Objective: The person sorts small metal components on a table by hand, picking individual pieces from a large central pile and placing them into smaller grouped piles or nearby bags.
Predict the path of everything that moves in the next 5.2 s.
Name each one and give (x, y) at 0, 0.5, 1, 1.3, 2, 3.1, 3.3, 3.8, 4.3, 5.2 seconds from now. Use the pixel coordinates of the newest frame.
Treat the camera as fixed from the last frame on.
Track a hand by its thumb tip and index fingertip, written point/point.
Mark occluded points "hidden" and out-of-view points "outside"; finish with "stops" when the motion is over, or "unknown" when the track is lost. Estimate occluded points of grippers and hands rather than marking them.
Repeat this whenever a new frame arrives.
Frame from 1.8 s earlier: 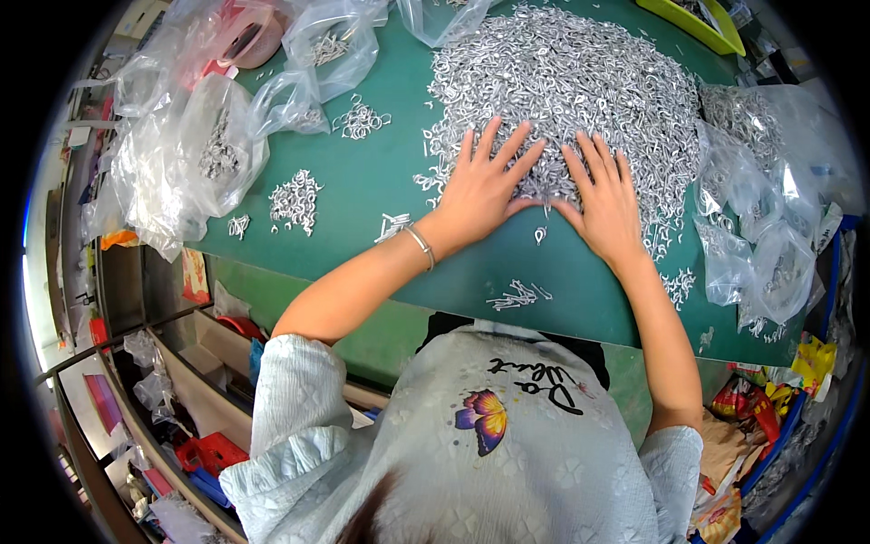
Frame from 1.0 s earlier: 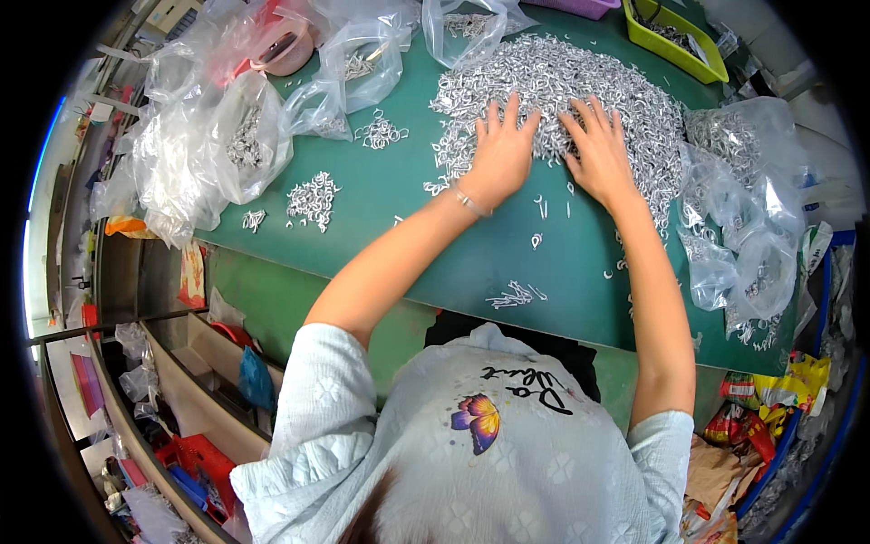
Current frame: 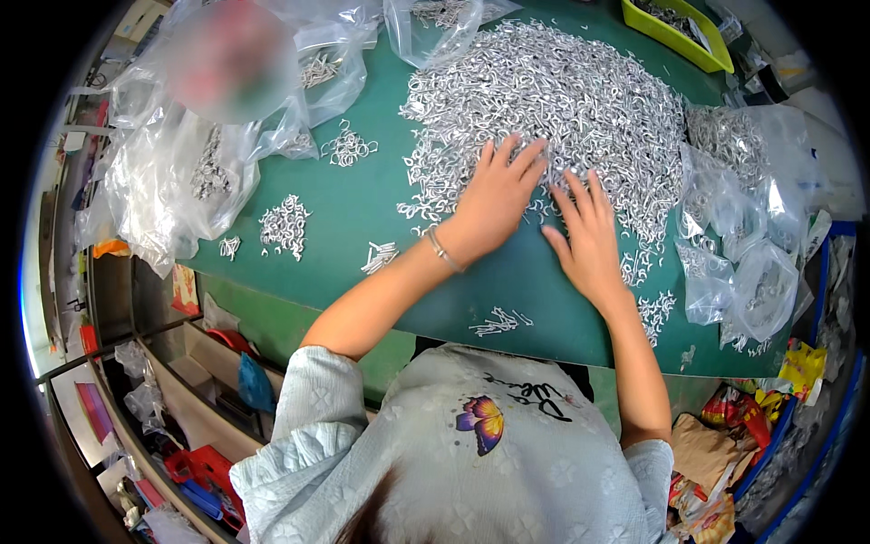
small silver metal ring: hidden hidden hidden hidden (631, 257) (737, 255) (746, 256) (700, 287) (631, 298) hidden
left hand: (519, 190)/(543, 161) (514, 233)/(536, 202) (498, 239)/(507, 217) (516, 209)/(522, 184) (517, 224)/(522, 211) (510, 246)/(525, 229) (504, 247)/(520, 232) (504, 248)/(517, 229) (561, 286)/(579, 258) (535, 238)/(546, 213)
right hand: (549, 226)/(557, 187) (540, 266)/(547, 223) (557, 247)/(561, 222) (535, 200)/(536, 187) (628, 242)/(621, 228) (734, 251)/(732, 234) (746, 256)/(741, 238) (696, 295)/(687, 282) (644, 306)/(634, 300) (661, 224)/(670, 194)

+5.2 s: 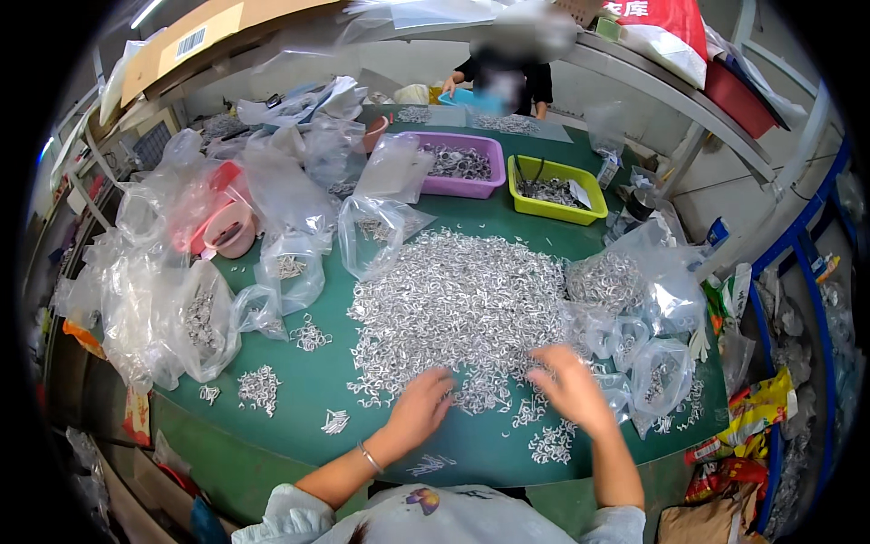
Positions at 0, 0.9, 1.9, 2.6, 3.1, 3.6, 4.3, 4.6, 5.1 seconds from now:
left hand: (450, 400)/(455, 381) (465, 335)/(467, 309) (472, 322)/(480, 295) (494, 310)/(492, 272) (492, 316)/(491, 275) (481, 322)/(485, 288) (452, 349)/(466, 319) (442, 363)/(458, 340) (486, 275)/(488, 247)
right hand: (539, 367)/(543, 345) (471, 364)/(478, 337) (516, 285)/(531, 269) (496, 280)/(514, 268) (493, 279)/(510, 268) (490, 288)/(494, 280) (466, 326)/(471, 312) (458, 349)/(464, 328) (455, 373)/(460, 346)

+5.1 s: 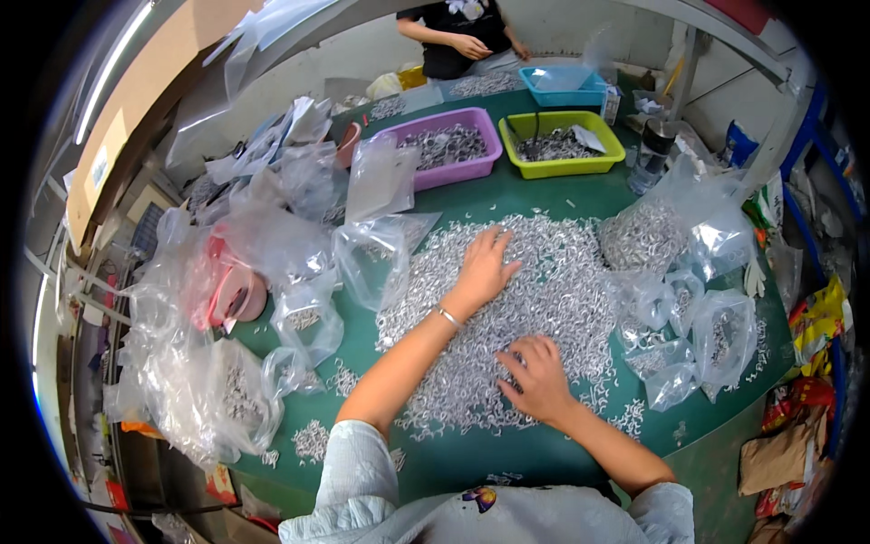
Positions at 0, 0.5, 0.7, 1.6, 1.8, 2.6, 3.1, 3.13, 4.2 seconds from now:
pile of small silver metal parts: (498, 316) (498, 322) (497, 322) (496, 323) (497, 322) (490, 324) (493, 330) (490, 331) (499, 350)
left hand: (512, 263)/(507, 232) (506, 248)/(498, 232) (506, 254)/(498, 236) (525, 260)/(520, 255) (530, 299)/(530, 285) (488, 406)/(505, 381) (466, 350)/(464, 329) (464, 347)/(461, 327) unknown
right hand: (503, 383)/(501, 356) (521, 279)/(524, 266) (525, 286)/(530, 276) (580, 303)/(576, 298) (566, 339)/(566, 346) (555, 387)/(541, 376) (578, 349)/(579, 334) (573, 355)/(575, 340) (729, 173)/(724, 175)

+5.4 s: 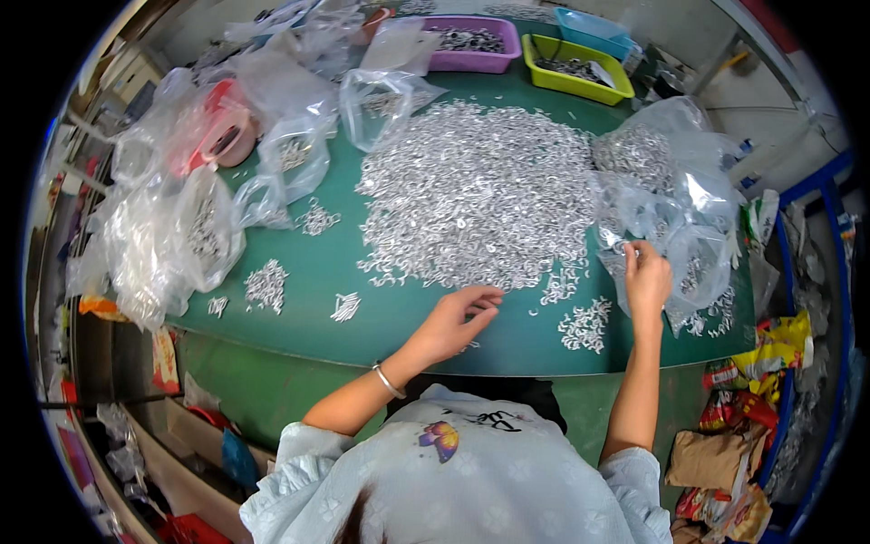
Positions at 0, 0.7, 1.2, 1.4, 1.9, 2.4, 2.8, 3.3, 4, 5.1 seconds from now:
few small silver metal pieces: hidden hidden hidden (490, 244) (468, 277) (360, 250) (282, 255) hidden hidden hidden
left hand: (493, 310)/(501, 291) (483, 238)/(488, 208) (478, 259)/(482, 235) (481, 255)/(483, 230) (466, 248)/(486, 254) (352, 226)/(365, 220) (266, 239)/(273, 228) (192, 235)/(192, 233) (444, 268)/(448, 234) (465, 213)/(474, 205)
right hand: (623, 249)/(629, 253) (564, 236)/(552, 242) (505, 243)/(508, 221) (499, 246)/(506, 238) (466, 280)/(467, 264) (467, 235)/(466, 200) (477, 246)/(473, 209) (472, 245)/(471, 209) (499, 280)/(490, 257) (499, 226)/(504, 216)

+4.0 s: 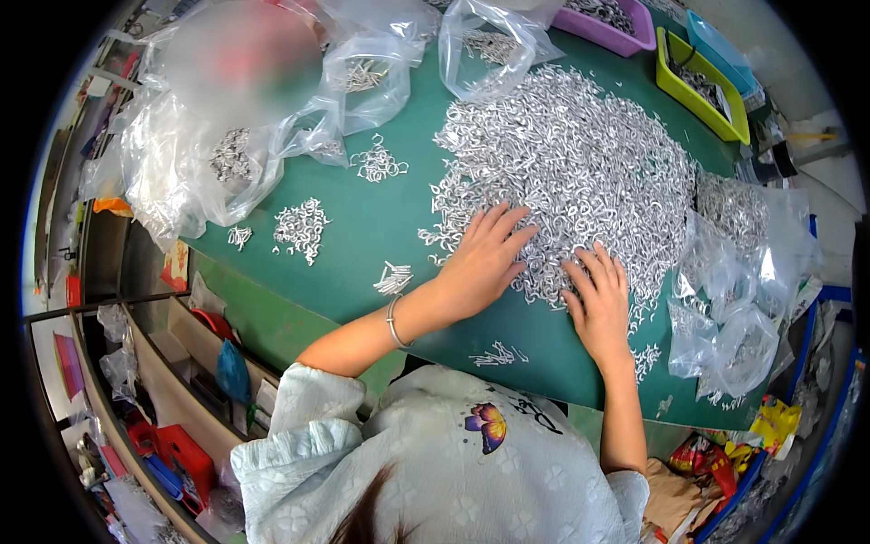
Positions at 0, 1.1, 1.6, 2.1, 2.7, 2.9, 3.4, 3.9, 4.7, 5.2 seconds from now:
small bunch of silver rings: hidden hidden (525, 303) (502, 316) hidden hidden hidden hidden (487, 318) (517, 323)
left hand: (518, 264)/(535, 230) (561, 212)/(573, 206) (538, 270)/(556, 279) (523, 300)/(538, 294) (551, 277)/(557, 243) (550, 287)/(557, 253) (519, 272)/(525, 236) (498, 285)/(506, 267) (501, 301)/(521, 290) (524, 293)/(551, 293)
right hand: (568, 292)/(569, 266) (588, 235)/(596, 225) (546, 299)/(546, 292) (578, 283)/(583, 261) (614, 265)/(619, 246) (592, 250)/(595, 229) (545, 313)/(546, 273) (567, 293)/(576, 276) (567, 278)/(570, 277) (620, 299)/(608, 299)

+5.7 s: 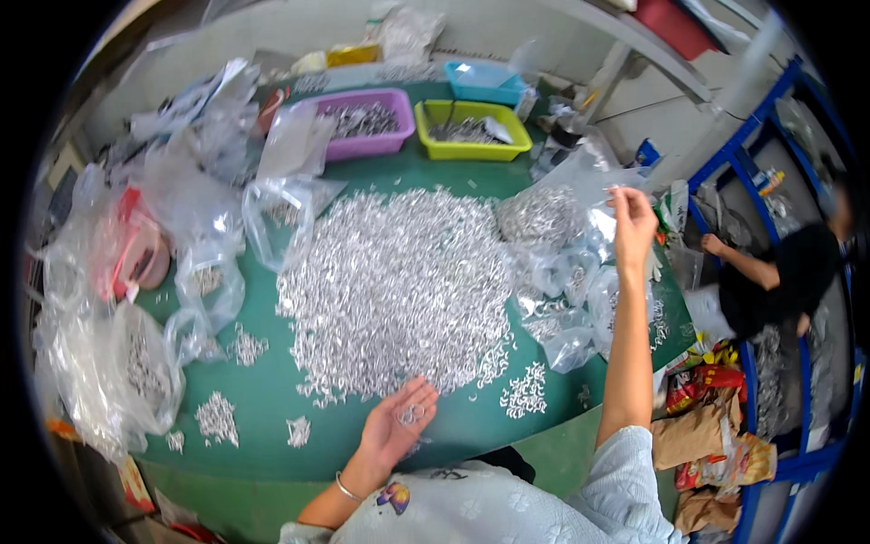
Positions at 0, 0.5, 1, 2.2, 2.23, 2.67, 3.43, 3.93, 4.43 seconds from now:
small bunch of silver rings: (411, 413) (447, 346) (493, 258) hidden hidden hidden hidden hidden hidden
large clear bag of metal parts: (564, 211) (564, 211) (564, 211) (554, 203) (554, 203) (555, 185) stops
left hand: (404, 390)/(421, 380) (421, 371)/(435, 365) (512, 238)/(513, 233) (561, 158)/(569, 154) (558, 158)/(566, 155) (586, 236)/(596, 229) (363, 501)/(364, 495) (375, 495)/(378, 492) (374, 460)/(375, 453)
right hand: (610, 194)/(606, 196) (435, 400)/(432, 389) (628, 280)/(627, 275) (605, 281)/(608, 275) (606, 280)/(609, 275) (608, 277)/(609, 271) (481, 434)/(480, 428) (490, 422)/(489, 418) (516, 430)/(513, 431)

